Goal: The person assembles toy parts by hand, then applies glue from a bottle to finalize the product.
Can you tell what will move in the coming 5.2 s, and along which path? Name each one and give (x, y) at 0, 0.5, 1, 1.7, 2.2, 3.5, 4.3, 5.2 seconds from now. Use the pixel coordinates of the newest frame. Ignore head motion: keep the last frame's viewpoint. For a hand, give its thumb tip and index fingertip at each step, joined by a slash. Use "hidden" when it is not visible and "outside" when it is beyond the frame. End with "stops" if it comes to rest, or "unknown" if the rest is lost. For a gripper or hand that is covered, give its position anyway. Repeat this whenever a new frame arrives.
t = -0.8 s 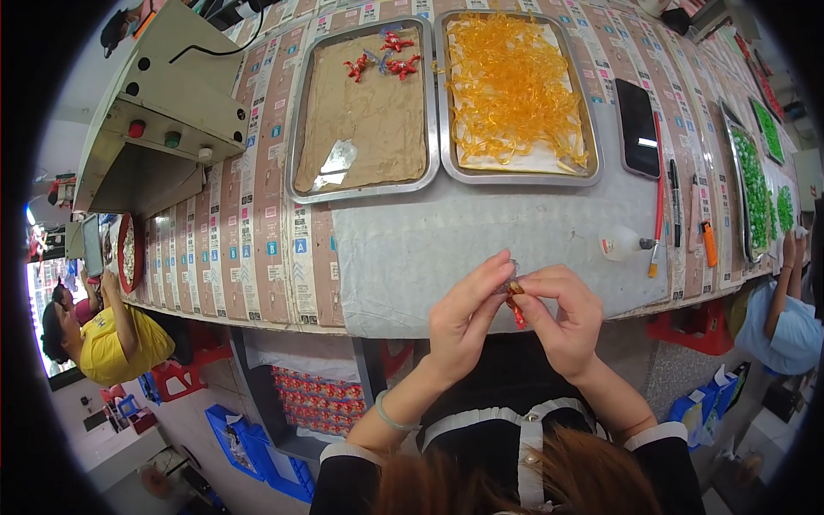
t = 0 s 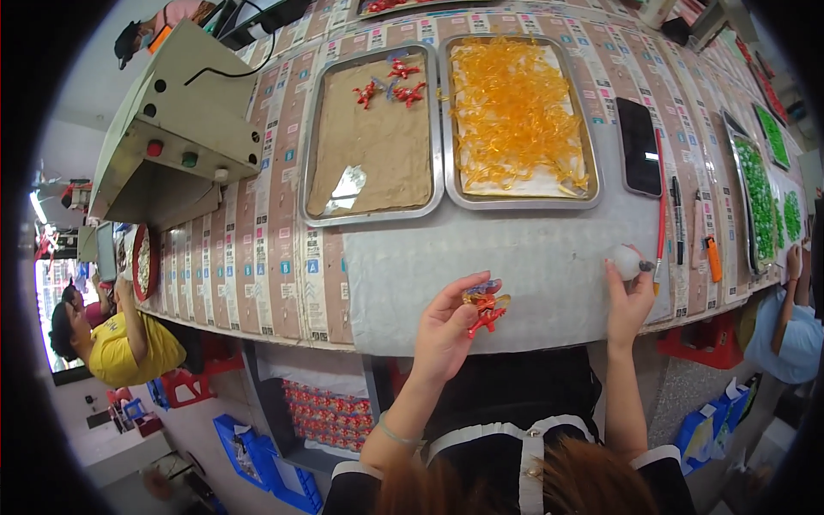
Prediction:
red toy figure with amber and blue parts: (485, 306) (492, 326) (492, 334) (493, 333) (491, 334) (481, 328) (477, 323) (459, 299)
translucent white glue bottle: (626, 263) (569, 343) (567, 356) (564, 361) (566, 361) (576, 353) (600, 338) (547, 266)
left hand: (474, 305)/(481, 276) (474, 324)/(487, 292) (475, 339)/(484, 299) (481, 338)/(484, 298) (478, 337)/(485, 301) (454, 313)/(476, 295) (450, 310)/(469, 290) (444, 299)/(461, 287)
right hand: (612, 271)/(632, 250) (551, 363)/(580, 324) (558, 381)/(586, 336) (545, 386)/(581, 343) (547, 386)/(583, 340) (564, 374)/(593, 335) (605, 360)/(617, 319) (534, 268)/(558, 239)

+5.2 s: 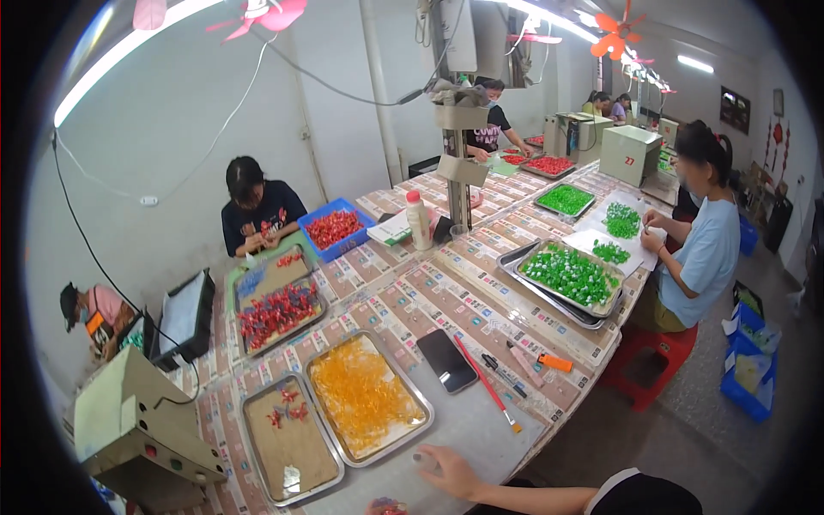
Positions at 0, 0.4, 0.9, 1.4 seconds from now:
red toy figure with amber and blue parts: (388, 509) (384, 501) (396, 493) (393, 490)
left hand: (378, 512)/(384, 502) (377, 506)/(385, 499) (382, 493)/(386, 482) (374, 488)/(379, 475)
right hand: (422, 470)/(425, 447) (438, 459)/(445, 439) (451, 466)/(453, 435) outside/(434, 507)

